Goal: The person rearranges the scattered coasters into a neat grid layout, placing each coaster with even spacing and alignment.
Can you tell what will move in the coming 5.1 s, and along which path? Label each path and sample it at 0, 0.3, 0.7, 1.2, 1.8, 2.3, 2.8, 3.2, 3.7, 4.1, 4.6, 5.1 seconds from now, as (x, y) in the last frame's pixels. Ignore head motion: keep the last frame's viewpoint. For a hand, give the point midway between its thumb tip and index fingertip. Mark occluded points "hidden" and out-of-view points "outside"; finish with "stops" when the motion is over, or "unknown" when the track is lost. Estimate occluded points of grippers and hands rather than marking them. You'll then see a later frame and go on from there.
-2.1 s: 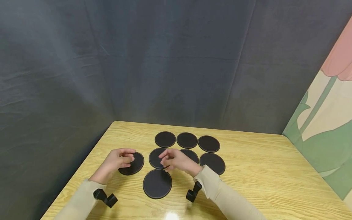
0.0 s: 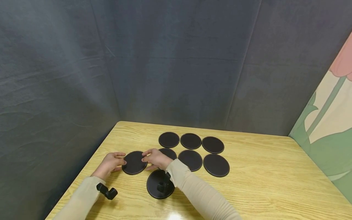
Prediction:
round black coaster: (135, 163) (135, 159) (138, 157) (148, 155) (165, 158) (179, 165) (187, 173) (189, 178) (190, 182) (190, 183) (190, 185) (190, 186)
left hand: (129, 158) (129, 156) (132, 154) (141, 152) (158, 154) (171, 160) (179, 167) (182, 173) (183, 177) (183, 179) (183, 181) (182, 182)
right hand: (145, 158) (148, 156) (152, 154) (162, 151) (180, 154) (194, 161) (201, 169) (204, 174) (205, 178) (205, 180) (205, 182) (204, 184)

